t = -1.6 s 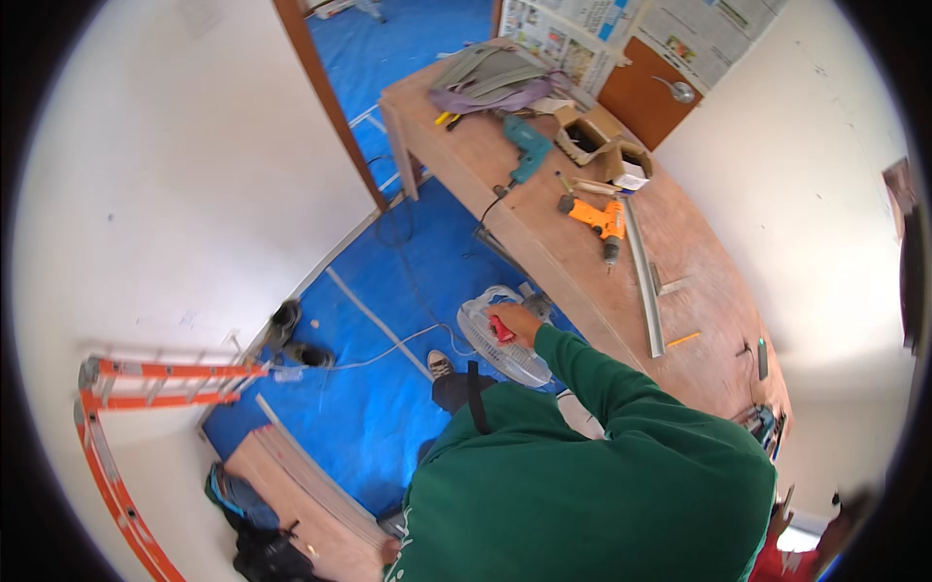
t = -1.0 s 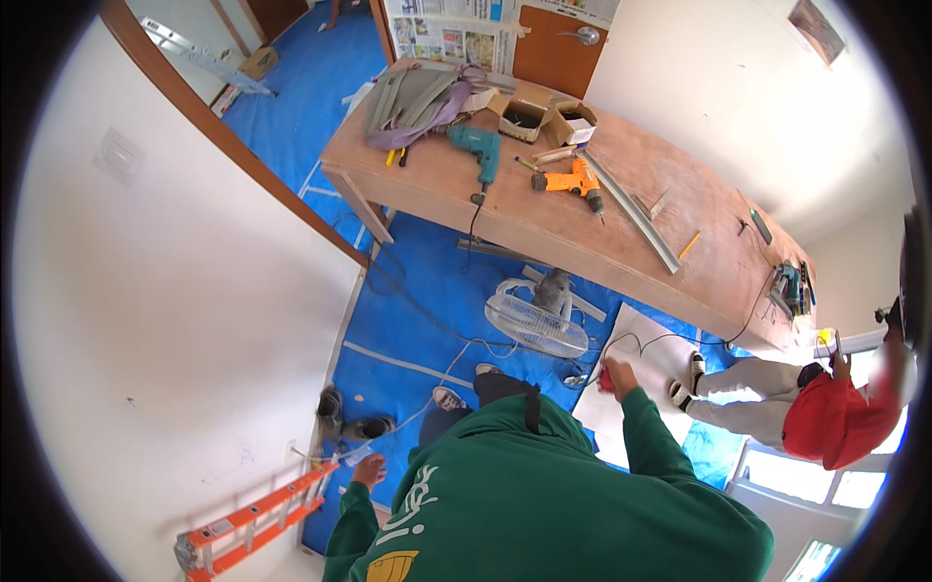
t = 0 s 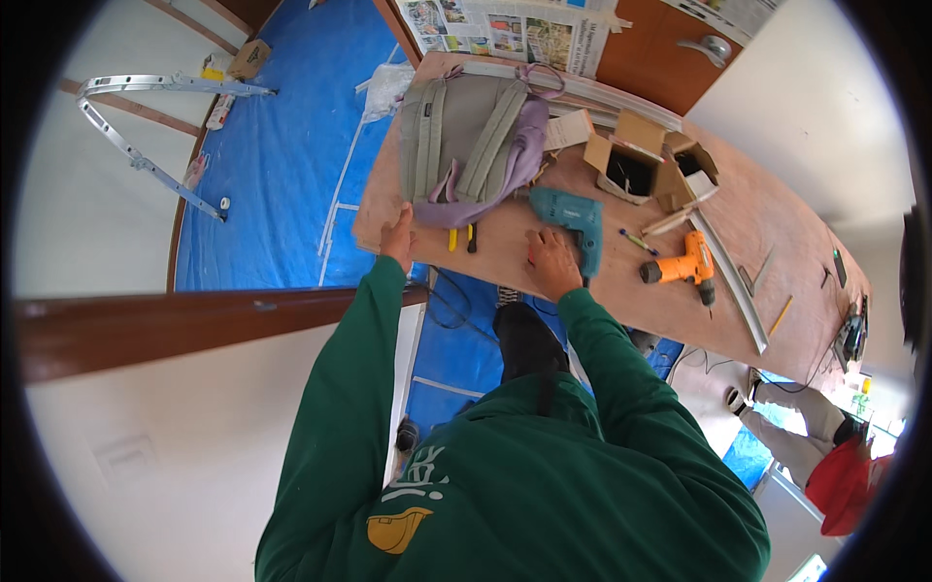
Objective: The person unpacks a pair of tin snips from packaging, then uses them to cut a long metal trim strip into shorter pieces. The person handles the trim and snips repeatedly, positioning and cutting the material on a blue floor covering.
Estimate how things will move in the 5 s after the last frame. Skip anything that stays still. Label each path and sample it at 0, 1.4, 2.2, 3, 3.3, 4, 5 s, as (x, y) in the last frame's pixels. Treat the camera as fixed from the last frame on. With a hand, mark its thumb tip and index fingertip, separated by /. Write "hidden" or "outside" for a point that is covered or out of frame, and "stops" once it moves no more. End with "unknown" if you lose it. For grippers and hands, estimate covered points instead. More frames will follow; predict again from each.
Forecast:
yellow and black tin snips: (462, 237) (454, 245) (420, 201) (428, 194) (438, 208) (453, 140) (437, 148)
yellow packaging card with white back: hidden (432, 189) (376, 108) (390, 100) (419, 103) (424, 74) (412, 111)
left hand: (407, 205)/(401, 214) (377, 173)/(381, 178) (344, 85)/(398, 86) (357, 74)/(420, 86) (391, 74)/(437, 76) (421, 120)/(444, 123) (374, 67)/(394, 76)
right hand: (530, 264)/(530, 237) (444, 258)/(440, 241) (412, 192)/(419, 183) (402, 212)/(430, 179) (422, 207)/(421, 199) (444, 188)/(472, 142) (455, 207)/(478, 172)

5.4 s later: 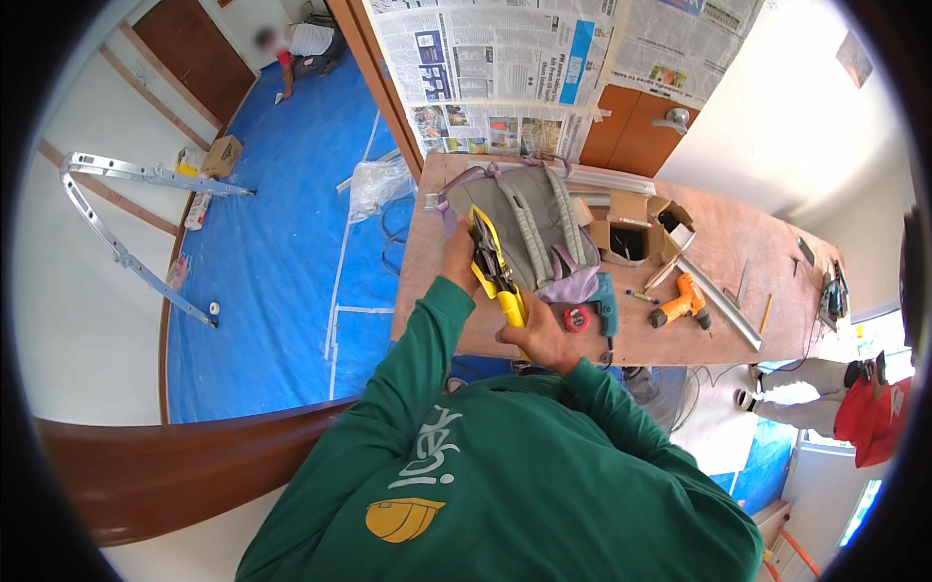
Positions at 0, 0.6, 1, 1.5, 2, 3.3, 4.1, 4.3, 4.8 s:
yellow and black tin snips: (497, 272) (512, 275) (463, 309) (370, 253) (311, 332) (354, 246) (330, 231) (326, 257) (303, 261)
yellow packaging card with white back: (485, 243) (512, 242) (469, 275) (362, 216) (308, 304) (369, 240) (353, 224) (343, 249) (315, 257)
left hand: (461, 215)/(481, 224) (512, 279)/(511, 270) (468, 296)/(462, 299) (371, 241)/(366, 241) (334, 303)/(337, 310) (349, 251)/(349, 247) (331, 230)/(333, 232) (324, 252)/(323, 260) (299, 247)/(296, 258)
right hand: (499, 334)/(506, 310) (499, 330)/(526, 311) (557, 371)/(579, 355) (576, 359)/(593, 349) (547, 363)/(558, 355) (554, 359)/(570, 351) (467, 346)/(507, 358) (472, 347)/(511, 358) (469, 339)/(507, 346)

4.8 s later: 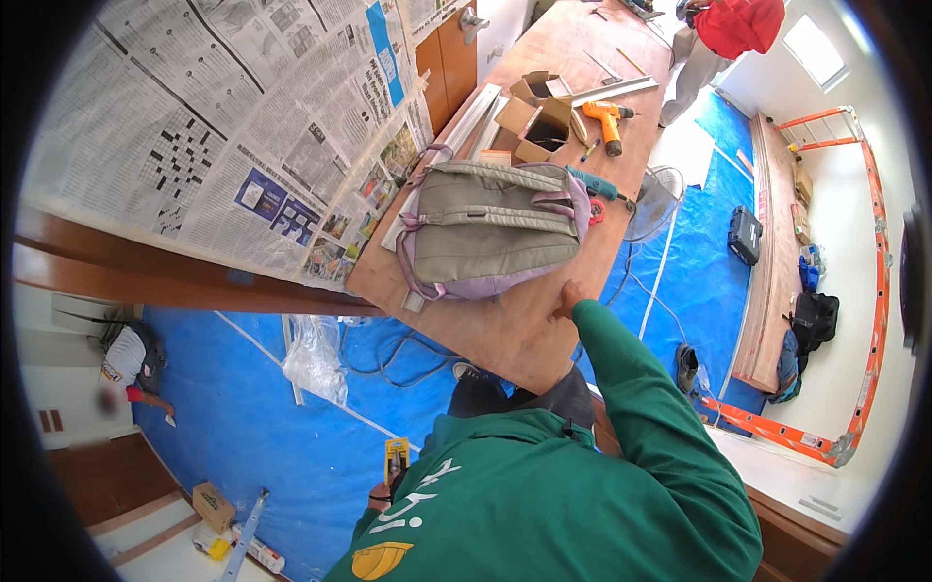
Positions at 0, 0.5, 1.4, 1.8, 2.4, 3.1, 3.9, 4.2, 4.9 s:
yellow and black tin snips: (396, 469) (416, 490) (448, 521) (388, 520) (222, 417) (219, 354) (217, 358) (210, 355) (134, 316)
yellow packaging card with white back: (396, 454) (415, 471) (441, 518) (373, 511) (208, 408) (214, 345) (216, 350) (209, 343) (128, 296)
small white utility knife: hidden hidden (246, 297) (246, 297) (246, 297) (246, 297) (257, 299) (218, 323) (131, 301)
left hand: (380, 468)/(389, 475) (408, 489)/(413, 492) (449, 527)/(458, 530) (378, 516)/(389, 522) (222, 415)/(227, 412) (220, 356)/(225, 351) (215, 361)/(223, 355) (210, 359)/(216, 354) (140, 329)/(137, 314)
right hand: (550, 324)/(569, 291) (556, 311)/(573, 291) (580, 293)/(596, 276) (499, 377)/(521, 358) (303, 336)/(314, 328) (246, 299)/(247, 307) (257, 298)/(262, 300) (223, 324)/(227, 327) (130, 303)/(133, 300)

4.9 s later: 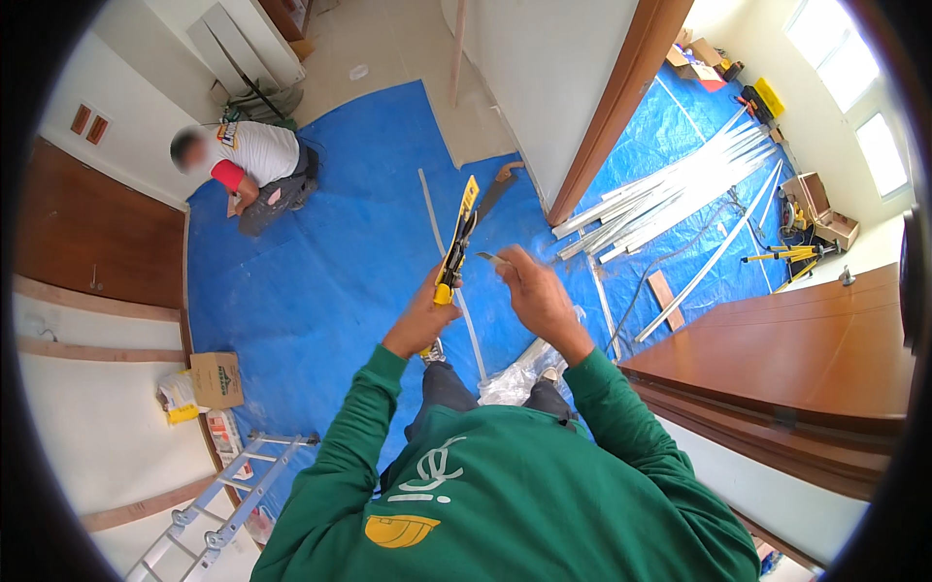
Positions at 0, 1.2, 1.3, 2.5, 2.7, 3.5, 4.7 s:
yellow and black tin snips: (453, 265) (429, 318) (451, 314) (464, 326) (458, 330) (442, 319) (478, 334)
yellow packaging card with white back: (465, 215) (485, 268) (514, 267) (525, 274) (500, 293) (471, 242) (497, 285)
small white utility knife: (497, 260) hidden hidden hidden hidden (563, 284) (525, 336)
left hand: (461, 311)/(457, 264) (398, 386)/(421, 335) (409, 379)/(445, 328) (424, 387)/(471, 316) (423, 384)/(463, 315) (445, 362)/(459, 295) (470, 366)/(488, 351)
right hand: (503, 271)/(506, 266) (679, 268)/(666, 255) (609, 301)/(592, 296) (546, 300)/(529, 294) (546, 290)/(531, 283) (566, 296)/(568, 289) (534, 344)/(537, 330)

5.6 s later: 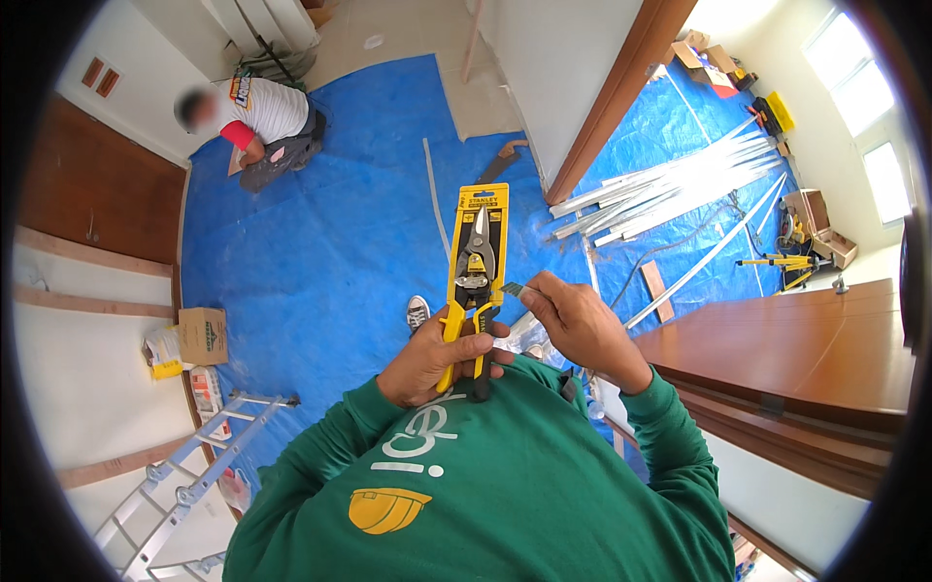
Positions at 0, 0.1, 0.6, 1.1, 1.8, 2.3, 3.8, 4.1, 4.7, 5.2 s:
yellow and black tin snips: (472, 288) (465, 286) (486, 271) (431, 302) (456, 293) (465, 306) (480, 284) (488, 284) (424, 247) (419, 245)
yellow packaging card with white back: (479, 239) (471, 232) (473, 213) (399, 236) (437, 219) (452, 229) (509, 197) (556, 194) (615, 261) (591, 309)
small white utility knife: (521, 292) (515, 292) (533, 274) (478, 298) (492, 292) (500, 300) (507, 253) (567, 250) (623, 302) (593, 360)
left hand: (488, 338)/(490, 307) (488, 340)/(487, 306) (466, 298)/(457, 244) (391, 188)/(381, 182) (442, 169)/(425, 169) (455, 187)/(440, 184) (490, 250)/(494, 247) (500, 272)/(504, 266) (428, 218)/(444, 223) (431, 230)/(438, 232)
right hand: (527, 299)/(536, 299) (527, 297)/(536, 297) (496, 297)/(497, 276) (488, 307)/(495, 302) (507, 301)/(516, 304) (516, 306)/(527, 312) (500, 257)/(510, 262) (556, 244)/(563, 249) (606, 289)/(602, 293) (578, 345)/(575, 343)

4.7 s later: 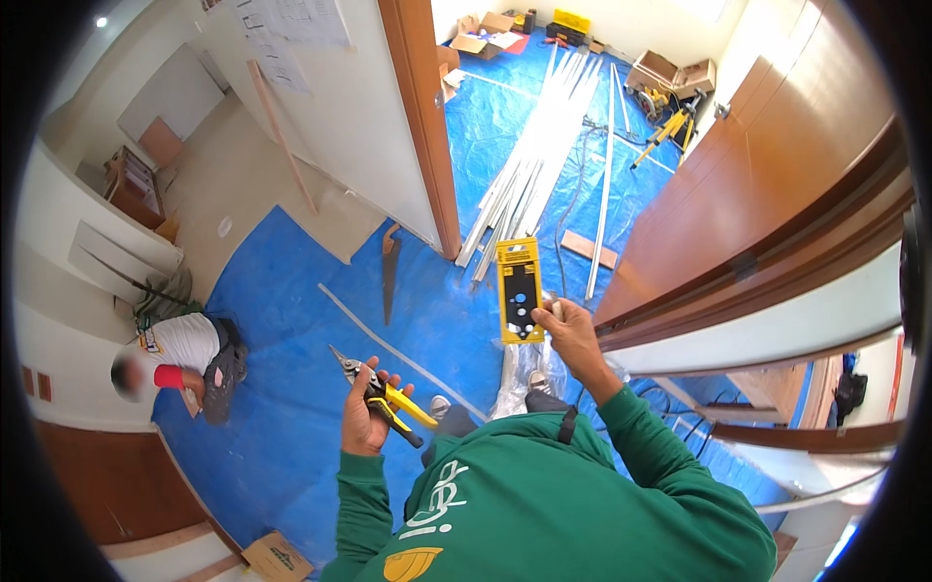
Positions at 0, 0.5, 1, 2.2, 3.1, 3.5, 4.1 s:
yellow and black tin snips: (377, 391) (375, 387) (426, 420) (508, 473) (691, 444) (734, 415) (708, 428)
yellow packaging card with white back: (520, 291) (570, 340) (567, 344) (617, 526) (630, 510) (602, 408) (602, 408)
small white utility knife: (556, 308) (567, 373) (615, 398) (655, 551) (700, 527) (704, 480) (735, 439)
left hand: (362, 369)/(377, 361) (373, 369)/(380, 365) (432, 401)/(433, 390) (532, 471)/(525, 461) (694, 455)/(688, 445) (737, 422)/(733, 416) (715, 438)/(708, 424)
right hand: (535, 311)/(535, 315) (546, 374)/(544, 372) (595, 398)/(593, 392) (646, 547)/(643, 548) (696, 523)/(690, 525) (703, 479)/(694, 490) (736, 440)/(734, 439)

